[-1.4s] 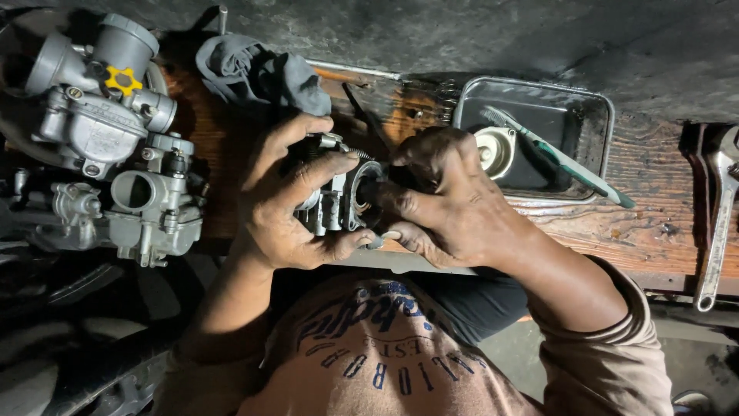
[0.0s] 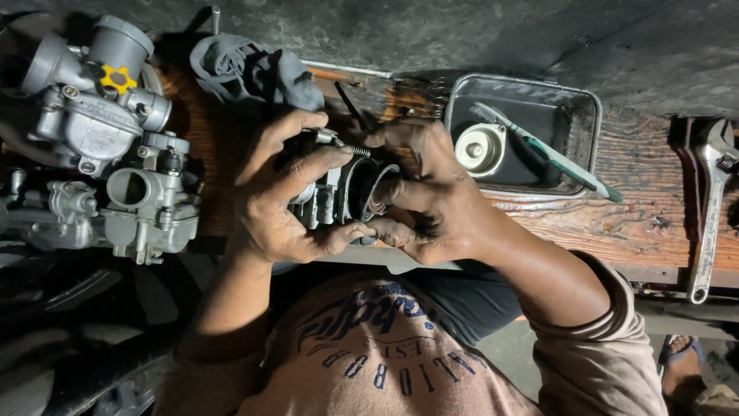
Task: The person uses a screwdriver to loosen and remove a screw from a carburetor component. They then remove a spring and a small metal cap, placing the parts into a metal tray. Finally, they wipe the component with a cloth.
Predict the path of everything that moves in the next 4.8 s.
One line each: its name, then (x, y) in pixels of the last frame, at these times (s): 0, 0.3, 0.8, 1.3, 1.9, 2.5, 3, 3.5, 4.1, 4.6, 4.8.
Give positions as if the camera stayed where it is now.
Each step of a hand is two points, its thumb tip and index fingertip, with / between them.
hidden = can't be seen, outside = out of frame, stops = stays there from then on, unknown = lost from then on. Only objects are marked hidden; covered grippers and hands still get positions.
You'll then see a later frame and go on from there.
open metal carburetor body: (329, 185) (325, 186) (329, 186) (327, 186) (328, 187) (328, 189) (328, 189) (327, 191) (330, 190) (335, 228) (335, 228)
black diaphragm slide piston: (376, 191) (390, 191) (441, 153) (449, 140) (408, 114) (383, 106) stops
thin metal coil spring: hidden (435, 164) hidden hidden hidden hidden hidden (425, 92) stops
left hand: (356, 229)/(341, 148) (354, 232)/(340, 151) (356, 229)/(340, 150) (357, 230)/(339, 149) (356, 233)/(337, 150) (357, 233)/(337, 150) (358, 233)/(336, 150) (356, 234)/(334, 150) (358, 236)/(335, 149) (249, 209)/(256, 129) (252, 154)/(239, 111)
right hand: (369, 232)/(375, 200) (383, 224)/(404, 194) (417, 173)/(440, 171) (420, 164)/(457, 142) (421, 133)/(437, 122) (426, 130)/(411, 90) (413, 122)/(401, 91) (421, 129)/(418, 111) (424, 134)/(420, 103) (430, 147)/(410, 128) (428, 151)/(412, 132)

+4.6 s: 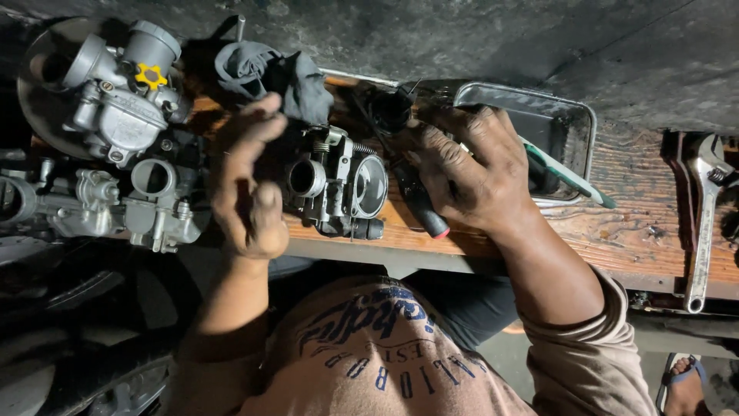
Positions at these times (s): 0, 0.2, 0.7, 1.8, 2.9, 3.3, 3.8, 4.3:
gray cloth rag: (275, 81) (275, 81) (280, 98) (433, 149) (435, 169) (418, 167) (412, 171) (406, 178)
left hand: (269, 192)/(279, 121) (272, 147)/(261, 107) (283, 132)/(290, 124) (445, 169)/(450, 104) (423, 151)/(458, 112) (408, 130)/(431, 119) (403, 140)/(428, 125) (415, 120)/(419, 97)
right hand: (436, 146)/(418, 127) (434, 149)/(419, 131) (435, 149)/(418, 132) (439, 162)/(442, 145) (449, 144)/(460, 132) (464, 157)/(462, 167) (439, 158)/(451, 159) (423, 169)/(415, 160)

